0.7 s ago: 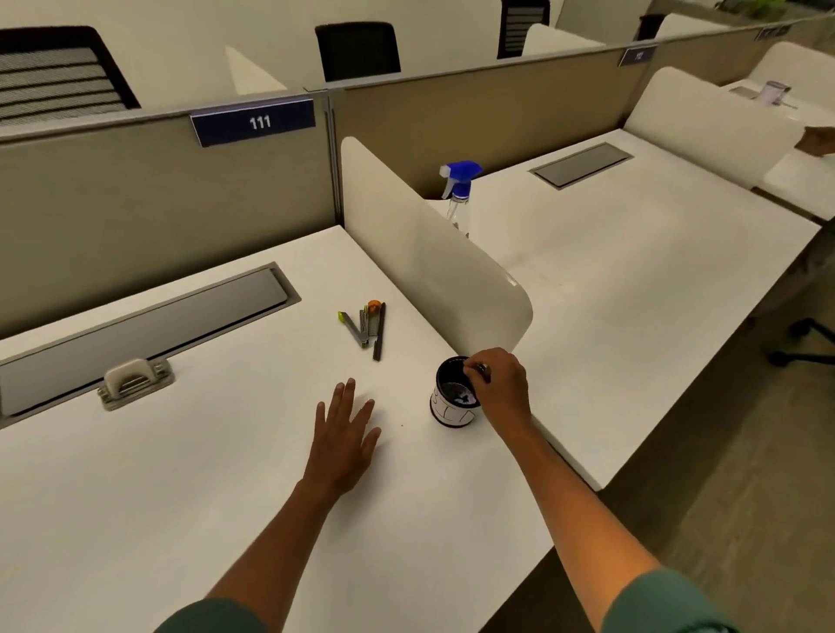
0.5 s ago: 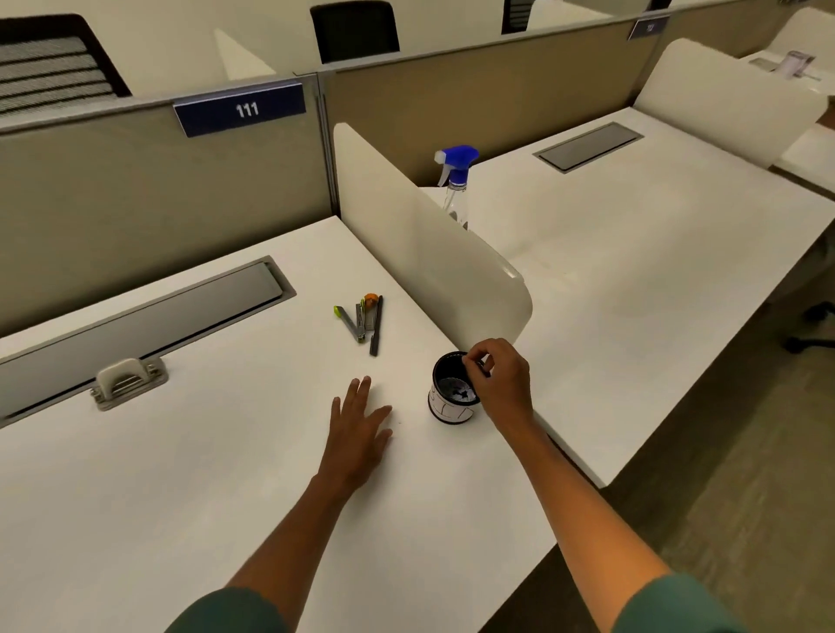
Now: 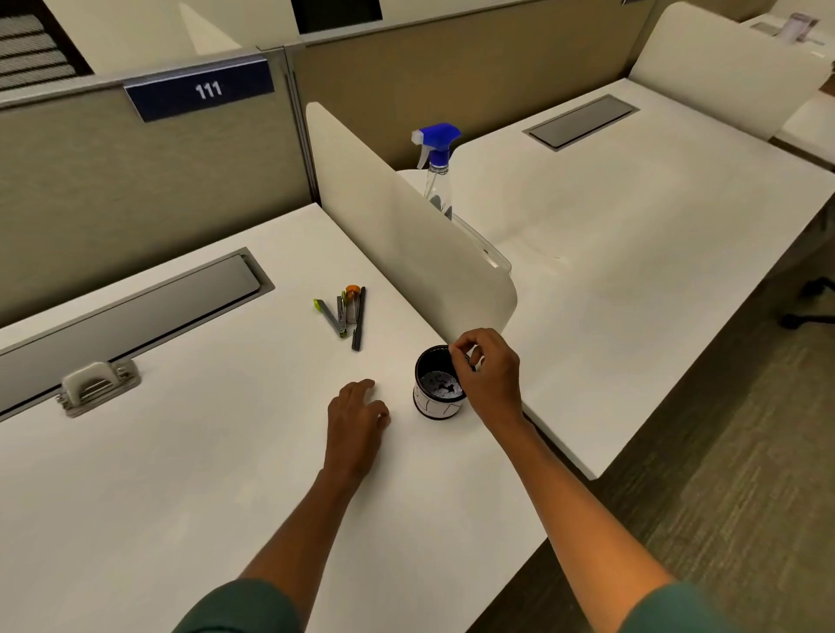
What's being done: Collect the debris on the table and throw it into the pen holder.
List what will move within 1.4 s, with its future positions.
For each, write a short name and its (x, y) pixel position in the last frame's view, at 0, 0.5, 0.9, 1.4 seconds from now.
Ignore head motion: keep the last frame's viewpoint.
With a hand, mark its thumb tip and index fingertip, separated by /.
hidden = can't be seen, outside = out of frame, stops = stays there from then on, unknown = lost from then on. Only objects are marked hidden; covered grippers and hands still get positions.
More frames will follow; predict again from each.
tiny debris speck: (384, 418) (387, 418) (424, 358) hidden
left hand: (379, 423)/(381, 421) (380, 422)/(379, 420) (418, 356)/(420, 360) (432, 361)/(436, 362)
right hand: (457, 347)/(459, 350) (457, 350)/(461, 352) (459, 349)/(462, 348) (481, 351)/(483, 351)

